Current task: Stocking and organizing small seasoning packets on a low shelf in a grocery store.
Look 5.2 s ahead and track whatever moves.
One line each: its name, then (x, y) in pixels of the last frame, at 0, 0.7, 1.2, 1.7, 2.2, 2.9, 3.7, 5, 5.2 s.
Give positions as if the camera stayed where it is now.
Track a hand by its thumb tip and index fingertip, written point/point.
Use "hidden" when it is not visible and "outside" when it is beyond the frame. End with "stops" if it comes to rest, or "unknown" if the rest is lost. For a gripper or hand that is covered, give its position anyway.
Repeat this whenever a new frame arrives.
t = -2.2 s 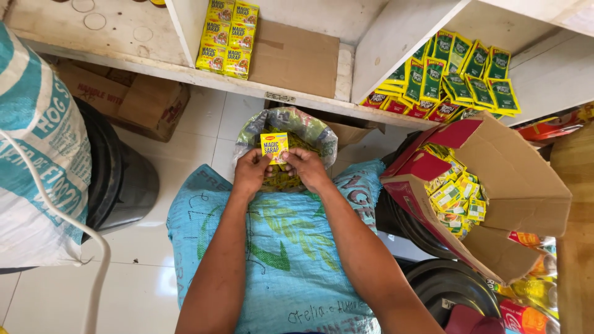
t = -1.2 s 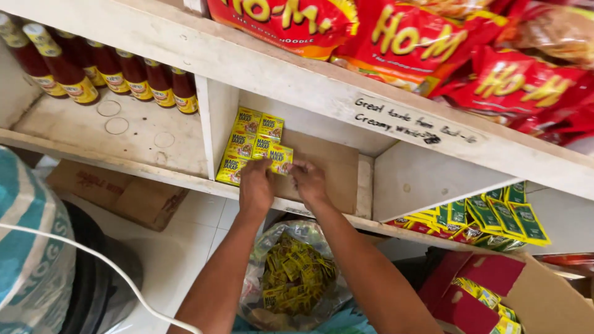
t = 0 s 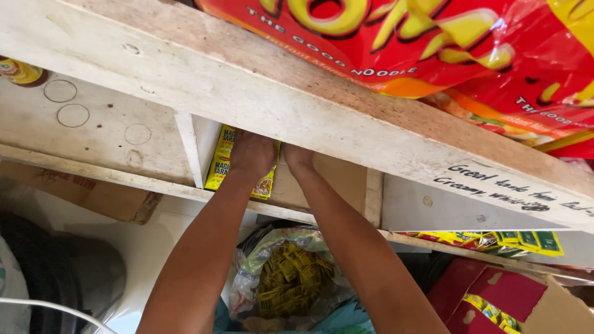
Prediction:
yellow Magic Sarap seasoning packet: (270, 134) (270, 133) (263, 121) (262, 122) (265, 120) (273, 124) stops
left hand: (274, 143)/(270, 128) (267, 144)/(266, 129) (261, 135)/(261, 131) (259, 139)/(263, 132) (274, 157)/(266, 142) (249, 167)/(247, 152) (265, 203)/(258, 178) (269, 211)/(264, 193) (281, 226)/(276, 212)
right hand: (278, 129)/(277, 127) (279, 137)/(280, 134) (271, 125)/(276, 131) (273, 121)/(277, 127) (274, 121)/(279, 121) (279, 145)/(278, 138) (276, 153)/(280, 151) (296, 175)/(292, 166) (301, 219)/(289, 212)

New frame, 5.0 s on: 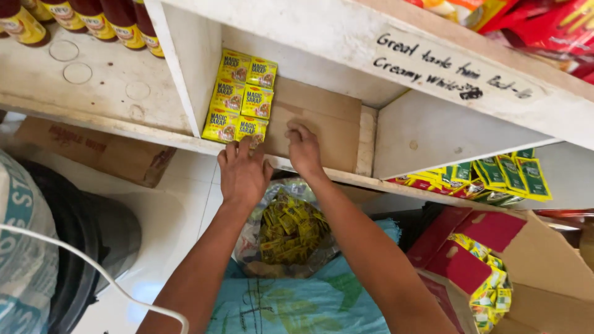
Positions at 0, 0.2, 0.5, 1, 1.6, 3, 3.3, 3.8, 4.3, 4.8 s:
yellow Magic Sarap seasoning packet: hidden hidden hidden hidden hidden (315, 275) (316, 289) (309, 288) (306, 264) (307, 248)
left hand: (267, 161)/(262, 146) (279, 174)/(274, 163) (289, 198)/(289, 198) (280, 235)/(278, 233) (287, 248)/(284, 242) (298, 237)/(293, 239) (299, 238)/(298, 241) (289, 237)/(287, 247) (293, 238)/(289, 241) (290, 235)/(285, 228)
right hand: (293, 131)/(289, 125) (298, 171)/(288, 166) (297, 199)/(295, 193) (290, 235)/(296, 229) (301, 246)/(299, 241) (309, 246)/(308, 237) (307, 247)/(307, 247) (307, 252)/(307, 254) (308, 248)/(307, 244) (312, 237)/(309, 233)

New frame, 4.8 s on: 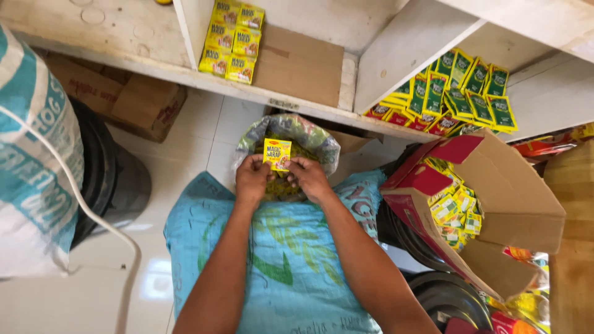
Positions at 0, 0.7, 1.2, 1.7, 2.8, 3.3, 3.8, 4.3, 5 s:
yellow Magic Sarap seasoning packet: (277, 154) (265, 66) (242, 31) (230, 30) (224, 17) stops
left hand: (269, 162)/(266, 159) (251, 75)/(247, 63) (245, 60)/(242, 40) (240, 57)/(234, 41) (275, 158)/(276, 160) (279, 162)/(276, 162) (269, 175)/(265, 179) (269, 187)/(266, 189) (280, 154)/(278, 159)
right hand: (287, 163)/(286, 164) (274, 72)/(274, 75) (253, 36)/(254, 38) (237, 30)/(241, 35) (283, 158)/(281, 156) (287, 158)/(287, 153) (274, 187)/(272, 175) (275, 183)/(278, 175) (284, 155)/(283, 158)

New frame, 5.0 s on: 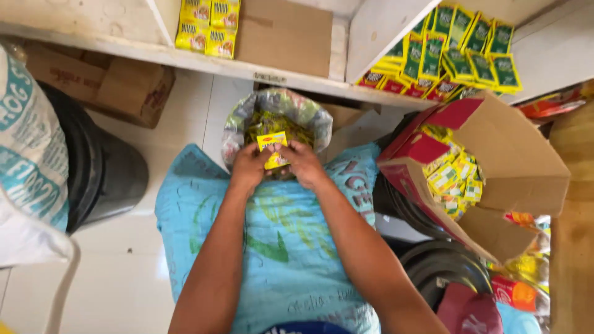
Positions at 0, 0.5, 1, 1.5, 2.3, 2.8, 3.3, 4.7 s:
yellow Magic Sarap seasoning packet: (273, 149) (267, 148) (258, 146) (242, 101) (199, 25) (200, 26) (197, 17) (197, 17)
left hand: (273, 146)/(272, 151) (266, 145)/(264, 150) (254, 146)/(253, 150) (233, 107)/(227, 101) (207, 61)/(204, 39) (209, 61)/(206, 40) (213, 55)/(204, 32) (274, 169)/(270, 168)
right hand: (277, 147)/(277, 149) (274, 133)/(272, 142) (271, 150)/(271, 153) (253, 107)/(257, 106) (214, 34)/(217, 32) (211, 33)/(217, 31) (218, 28)/(218, 26) (292, 162)/(291, 159)

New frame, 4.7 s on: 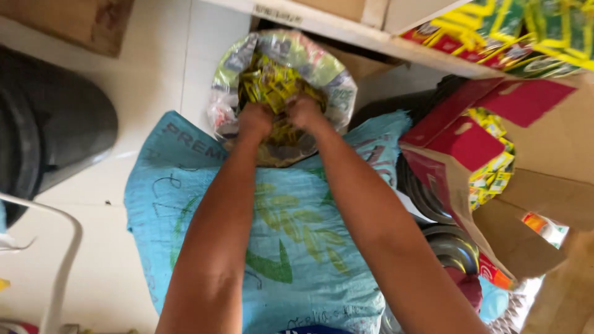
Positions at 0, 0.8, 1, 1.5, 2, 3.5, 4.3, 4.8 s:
yellow Magic Sarap seasoning packet: hidden hidden hidden (278, 108) (284, 138) (251, 72) outside outside
left hand: (269, 117)/(264, 114) (276, 87)/(270, 96) (272, 96)/(264, 100) (270, 84)/(269, 105) (283, 111)/(274, 125) (236, 85)/(237, 74) outside outside
right hand: (291, 105)/(290, 101) (275, 103)/(274, 83) (276, 99)/(277, 86) (284, 105)/(286, 100) (292, 117)/(292, 120) (274, 77)/(274, 73) outside outside

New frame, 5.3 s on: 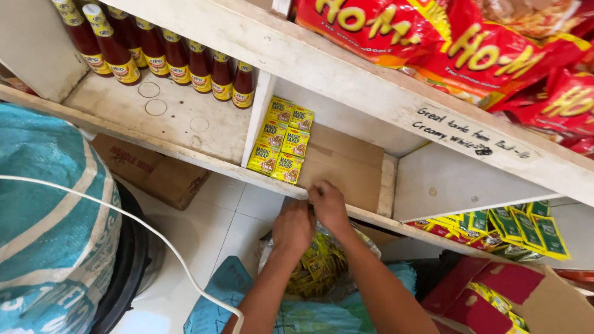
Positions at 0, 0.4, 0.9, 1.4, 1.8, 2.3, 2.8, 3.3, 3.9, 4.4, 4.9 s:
yellow Magic Sarap seasoning packet: hidden hidden hidden hidden hidden (298, 246) (315, 251) (322, 257) (318, 256) (310, 217) (306, 136)
left hand: (307, 215)/(304, 204) (304, 285)/(305, 285) (297, 285)/(295, 282) (292, 262)/(290, 256) (300, 240)/(295, 237) (299, 248)/(294, 252) (314, 246)/(307, 247) (318, 257)/(313, 259) (313, 262)/(310, 260) (300, 231)/(299, 221) (307, 172)/(306, 148)
right hand: (309, 189)/(309, 190) (312, 285)/(313, 283) (302, 282)/(304, 276) (310, 260)/(309, 253) (308, 253)/(307, 239) (301, 245)/(305, 241) (321, 256)/(322, 254) (332, 260)/(331, 261) (327, 263)/(326, 262) (318, 221)/(318, 221) (314, 143)/(313, 145)

